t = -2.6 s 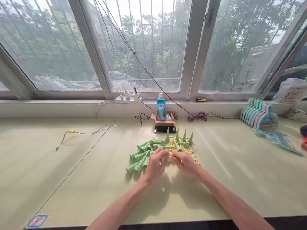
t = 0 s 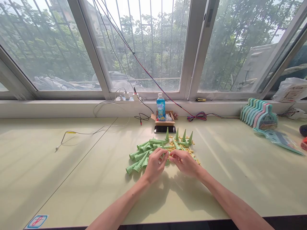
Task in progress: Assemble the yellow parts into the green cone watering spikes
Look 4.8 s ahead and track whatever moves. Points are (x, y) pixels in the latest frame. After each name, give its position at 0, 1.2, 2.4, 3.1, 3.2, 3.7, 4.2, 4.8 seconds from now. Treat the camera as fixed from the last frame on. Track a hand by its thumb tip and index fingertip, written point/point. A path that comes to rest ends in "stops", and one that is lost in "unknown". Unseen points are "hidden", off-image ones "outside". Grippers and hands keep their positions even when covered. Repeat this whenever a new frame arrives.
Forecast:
right hand: (171, 157)/(171, 160) (172, 156)/(177, 163) (172, 157)/(178, 163) (171, 158)/(174, 163) (171, 159)/(175, 163) (171, 159)/(176, 165) (171, 159)/(179, 166) (170, 161)/(179, 166)

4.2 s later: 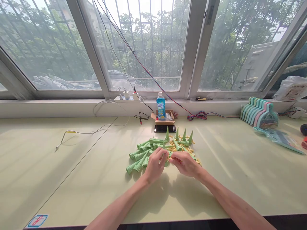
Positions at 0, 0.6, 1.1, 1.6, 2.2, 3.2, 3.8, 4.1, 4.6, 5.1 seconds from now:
green cone watering spike: (168, 156) (168, 157) (167, 158) (167, 157) (167, 158) (168, 158) (167, 158) (170, 156) (175, 155) (161, 136)
left hand: (167, 153)/(169, 158) (167, 153)/(170, 153) (167, 154)/(171, 154) (166, 153)/(171, 155) (167, 156)/(172, 155) (167, 153)/(170, 153) (166, 154)/(169, 154) (171, 160)/(172, 149) (170, 157)/(171, 154) (179, 170)/(172, 180)
right hand: (171, 159)/(179, 165) (170, 160)/(179, 165) (168, 165)/(171, 164) (167, 165)/(170, 163) (167, 165)/(170, 163) (172, 156)/(173, 160) (171, 156)/(176, 163) (174, 151)/(173, 155) (181, 145)/(182, 152) (165, 130)/(165, 133)

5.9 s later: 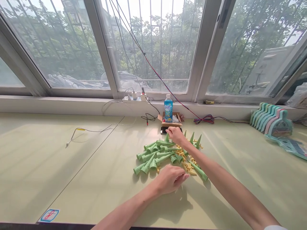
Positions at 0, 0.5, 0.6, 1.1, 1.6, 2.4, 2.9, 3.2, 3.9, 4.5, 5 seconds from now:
green cone watering spike: hidden hidden hidden hidden hidden (177, 158) (179, 167) (177, 167) (175, 163) (177, 164) (177, 165)
left hand: (186, 175)/(177, 180) (186, 176)/(177, 182) (186, 176)/(177, 182) (186, 175)/(178, 183) (186, 175)/(177, 183) (179, 164)/(177, 170) (174, 157)/(176, 156) (175, 157)/(175, 156) (173, 155)/(173, 154) (175, 155)/(175, 157) (174, 154)/(174, 157)
right hand: (167, 130)/(169, 135) (167, 130)/(169, 135) (167, 130)/(169, 135) (163, 134)/(162, 132) (158, 145)/(158, 142) (173, 145)/(172, 140) (177, 156)/(174, 153) (178, 156)/(175, 157) (185, 146)/(183, 149) (183, 152)/(182, 156) unknown

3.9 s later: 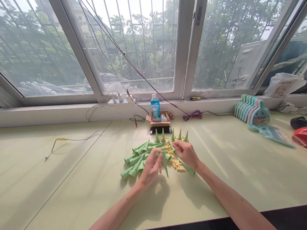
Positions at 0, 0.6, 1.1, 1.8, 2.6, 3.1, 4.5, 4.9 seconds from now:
green cone watering spike: (165, 163) (167, 164) (166, 165) (168, 168) (169, 170) (169, 170) (167, 164) (166, 163)
left hand: (162, 155)/(163, 154) (163, 155)/(165, 157) (163, 154)/(163, 157) (166, 157)/(167, 160) (167, 158)/(168, 160) (167, 158)/(168, 161) (163, 154)/(164, 158) (162, 152)/(163, 154)
right hand: (174, 145)/(173, 148) (174, 151)/(173, 155) unknown

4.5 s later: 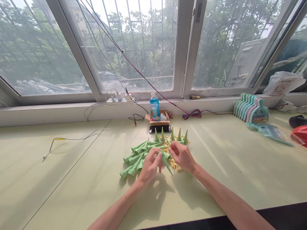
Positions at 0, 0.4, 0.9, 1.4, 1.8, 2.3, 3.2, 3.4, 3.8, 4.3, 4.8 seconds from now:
green cone watering spike: (166, 163) (165, 162) (164, 163) (164, 164) (163, 165) (163, 164) (162, 165) (162, 165) (161, 154) (161, 157) (161, 153)
left hand: (162, 153)/(163, 157) (161, 151)/(162, 153) (161, 152)/(162, 153) (161, 152)/(162, 154) (161, 152)/(162, 155) (162, 152)/(162, 156) (162, 154)/(162, 157) (162, 153)/(161, 156) (156, 150)/(157, 152) (159, 151)/(164, 169) (163, 153)/(161, 162)
right hand: (170, 149)/(171, 151) (168, 152)/(165, 154) (168, 152)/(164, 154) (168, 152)/(165, 155) (167, 152)/(167, 157) (166, 151)/(174, 161) (166, 153)/(174, 161) (166, 152)/(173, 161) (170, 150)/(171, 158) stops

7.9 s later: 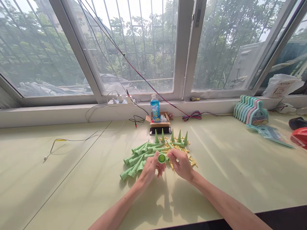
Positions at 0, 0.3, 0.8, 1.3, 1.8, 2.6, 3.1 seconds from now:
green cone watering spike: (162, 158) (164, 158) (162, 153) (162, 153) (163, 159) (168, 163) (164, 156)
left hand: (160, 152)/(165, 170) (161, 153)/(164, 167) (167, 160)/(168, 159) (164, 157)/(164, 153) (162, 153)/(162, 163) (167, 160)/(165, 156) (167, 160)/(164, 154)

